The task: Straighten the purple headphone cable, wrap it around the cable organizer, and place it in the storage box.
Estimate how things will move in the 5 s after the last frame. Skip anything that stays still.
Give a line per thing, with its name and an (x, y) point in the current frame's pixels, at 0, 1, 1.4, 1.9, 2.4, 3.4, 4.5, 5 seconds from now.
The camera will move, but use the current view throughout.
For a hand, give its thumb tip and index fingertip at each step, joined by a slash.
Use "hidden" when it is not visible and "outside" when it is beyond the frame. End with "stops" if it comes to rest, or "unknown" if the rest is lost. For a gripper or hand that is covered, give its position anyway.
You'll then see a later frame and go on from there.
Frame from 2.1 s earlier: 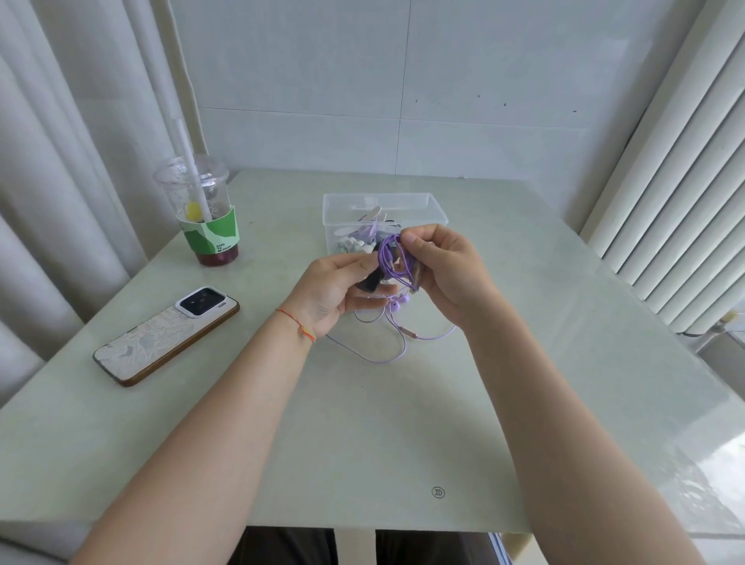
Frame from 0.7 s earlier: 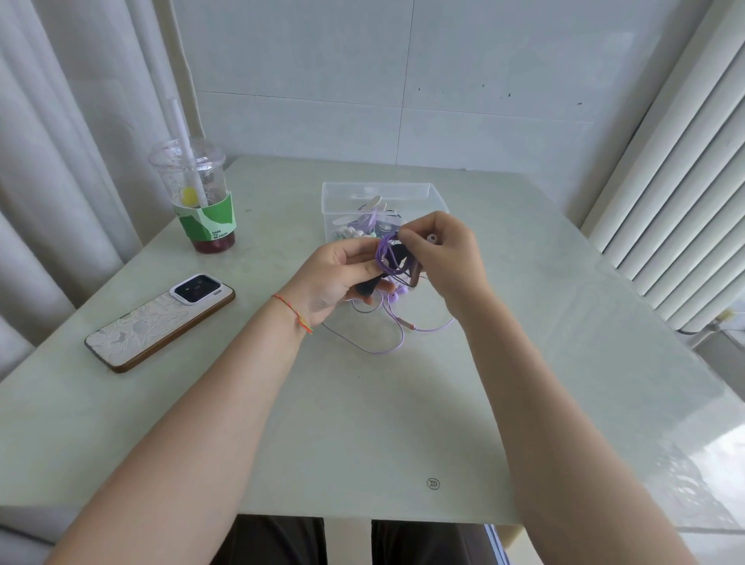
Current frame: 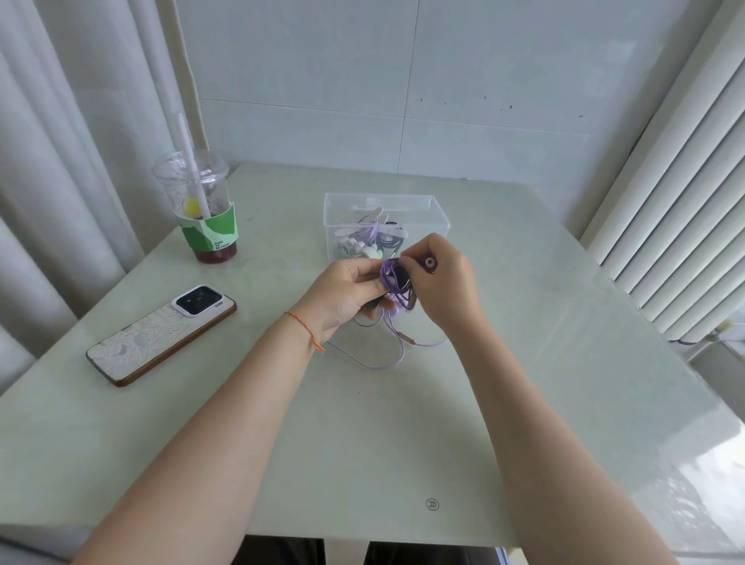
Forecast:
coiled purple earphones with black strap: (397, 282) (415, 229) (413, 189) (399, 198) (398, 213) (392, 210) (385, 203) (360, 233)
left hand: (394, 283)/(405, 272) (386, 236)/(394, 219) (381, 193)/(388, 179) (379, 199)/(384, 190) (383, 202)/(386, 200) (383, 212)/(388, 191) (332, 216)/(339, 198) (330, 215)/(347, 213)
right hand: (407, 262)/(408, 264) (435, 219)/(425, 216) (437, 177)/(430, 175) (418, 196)/(418, 198) (413, 213)/(417, 226) (407, 201)/(410, 198) (400, 208)/(391, 197) (372, 232)/(370, 231)

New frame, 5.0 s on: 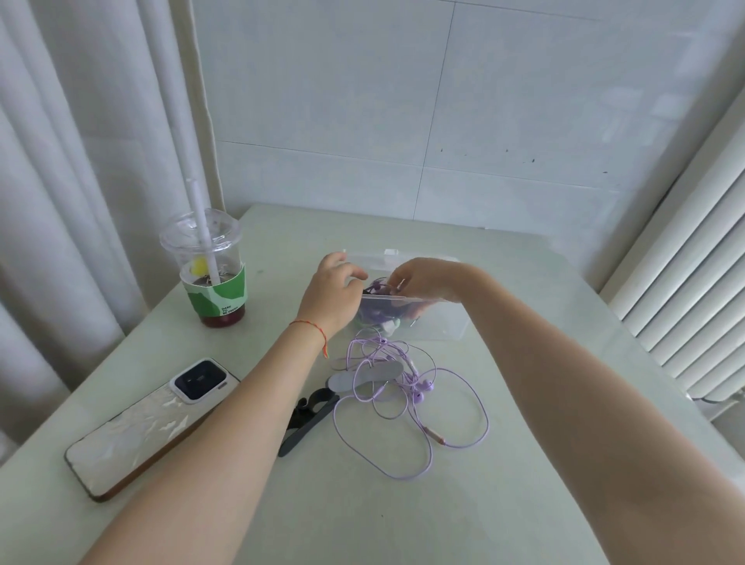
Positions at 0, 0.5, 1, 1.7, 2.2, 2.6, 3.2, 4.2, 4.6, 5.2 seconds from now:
coiled purple earphones with black strap: (380, 301) (409, 311) stops
purple wired earphones: (384, 363) (384, 363) (383, 359) (395, 298) (391, 298) (404, 308) (406, 301) (422, 286) (424, 297) (417, 281)
purple earphones with rose-gold plug: (411, 423) (411, 423) (411, 423) (407, 388) (403, 391) (410, 398) stops
left hand: (348, 281)/(366, 278) (369, 270)/(377, 281) (384, 372)/(386, 341) (391, 276)/(397, 284) (378, 285)/(390, 285) (401, 290)/(414, 291) (392, 263)/(418, 278) (407, 285)/(404, 288) (412, 275)/(422, 295) (398, 289)/(402, 301)
right hand: (393, 301)/(389, 298) (421, 280)/(421, 287) (432, 326)/(433, 335) (431, 322)/(434, 326) (469, 295)/(455, 306) (442, 287)/(428, 284) (444, 289)/(445, 296) (477, 266)/(466, 269) (465, 275)/(452, 281) (487, 266)/(483, 265)

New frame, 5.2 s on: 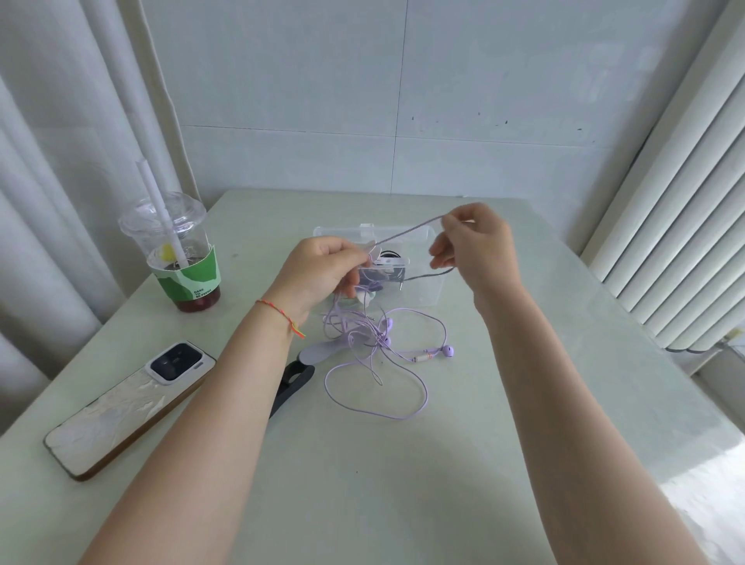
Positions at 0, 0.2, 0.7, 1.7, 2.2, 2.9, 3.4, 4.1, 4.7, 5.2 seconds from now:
purple wired earphones: (384, 248) (403, 253) (394, 238) (410, 252) (436, 272) (396, 245) (390, 285) (410, 228) (396, 288) (420, 234)
left hand: (363, 257)/(367, 267) (347, 296)/(358, 288) (359, 225)/(369, 253) (367, 301)/(364, 299) (331, 255)/(327, 240) (324, 220)/(340, 230) (395, 280)/(395, 280) (338, 252)/(353, 252) (391, 250)/(392, 276) (362, 244)/(371, 264)
right hand: (450, 226)/(445, 226) (483, 225)/(471, 217) (451, 231)/(438, 228) (493, 229)/(482, 223) (482, 231)/(457, 217) (472, 243)/(459, 242) (390, 274)/(376, 274) (505, 217)/(494, 219) (399, 258)/(379, 249) (474, 217)/(468, 218)

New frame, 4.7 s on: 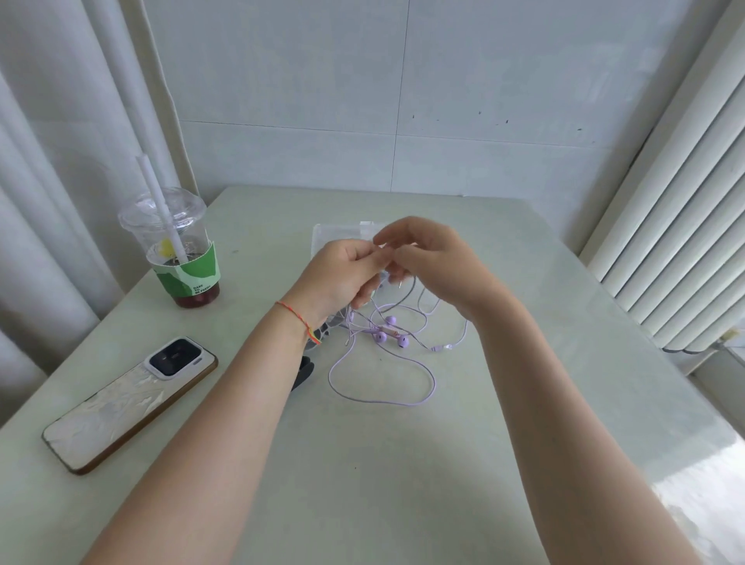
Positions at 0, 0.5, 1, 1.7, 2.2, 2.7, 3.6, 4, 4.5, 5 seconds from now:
purple wired earphones: (396, 285) (420, 232) (420, 237) (403, 320) (436, 247) (409, 265) (370, 209) (420, 288) (453, 329) (423, 312)
left hand: (392, 248)/(392, 274) (363, 241)/(371, 261) (366, 252)/(388, 241) (397, 219)/(422, 236) (316, 246)/(318, 275) (415, 254)/(430, 291) (273, 213)/(284, 220) (372, 251)/(385, 268) (453, 269)/(451, 318) (397, 262)/(405, 306)
right hand: (400, 256)/(379, 246) (475, 216)/(468, 217) (463, 244)/(439, 240) (364, 294)/(372, 305) (492, 244)/(472, 267) (450, 198)/(428, 219) (489, 241)/(462, 272) (518, 268)/(500, 273) (466, 242)/(444, 244) (401, 276)/(397, 277)

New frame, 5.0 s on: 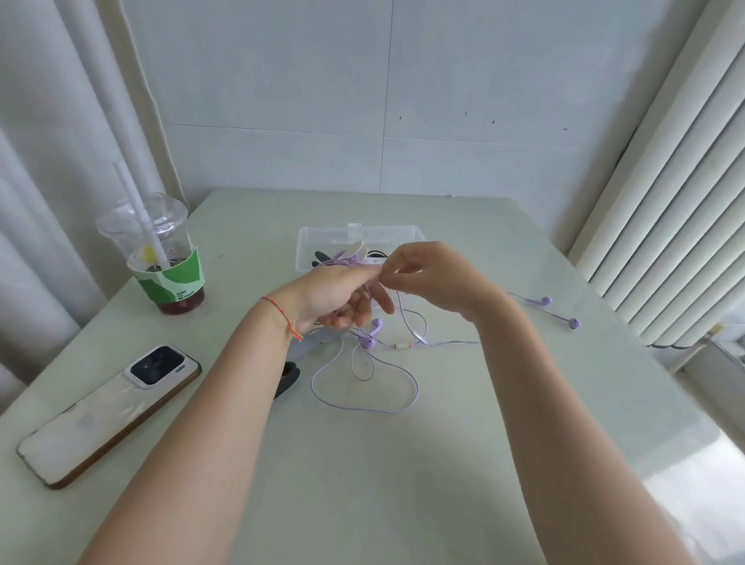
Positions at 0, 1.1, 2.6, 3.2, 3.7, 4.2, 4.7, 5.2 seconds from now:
purple wired earphones: (407, 315) (440, 297) (434, 314) (442, 312) (440, 316) (428, 309) (418, 302) (378, 274)
left hand: (380, 264)/(390, 308) (366, 245)/(355, 291) (380, 270)/(394, 268) (385, 253)/(396, 272) (381, 251)/(395, 245) (372, 256)/(389, 250) (380, 258)/(403, 264) (366, 242)/(385, 241)
right hand: (384, 279)/(381, 280) (421, 295)/(428, 271) (382, 274)/(388, 286) (395, 245)/(392, 252) (392, 256)/(375, 265) (380, 279)/(383, 295) (398, 242)/(394, 249) (384, 292)/(380, 308)

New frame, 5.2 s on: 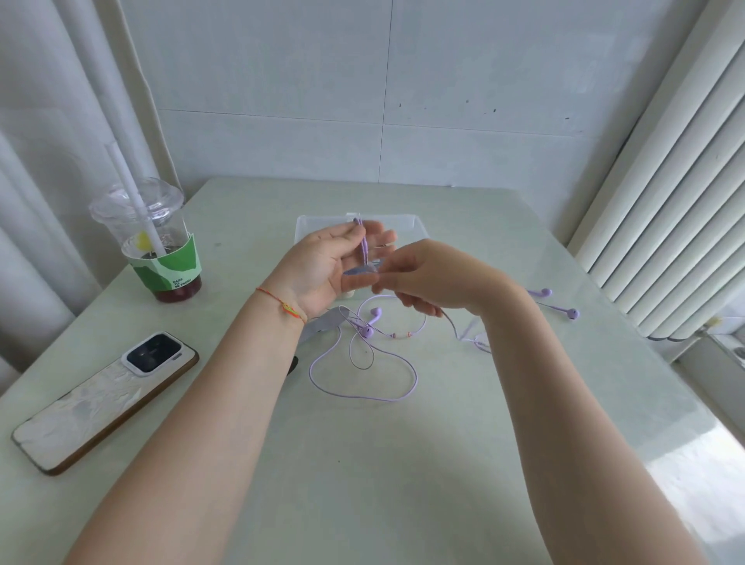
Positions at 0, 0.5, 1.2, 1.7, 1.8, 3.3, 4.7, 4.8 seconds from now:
purple wired earphones: (378, 262) (405, 270) (389, 266) (370, 236) (366, 241) (358, 257) (381, 264) (378, 259)
left hand: (366, 229)/(385, 228) (387, 245)/(395, 252) (380, 256)/(394, 268) (362, 211)/(382, 203) (361, 216)/(380, 211) (361, 240)/(376, 243) (376, 231)/(360, 265) (370, 226)/(354, 257)
right hand: (384, 280)/(380, 296) (400, 228)/(400, 241) (397, 240)/(396, 254) (374, 270)/(368, 289) (380, 271)/(373, 290) (376, 251)/(387, 275) (390, 244)/(390, 250) (390, 243)/(384, 252)

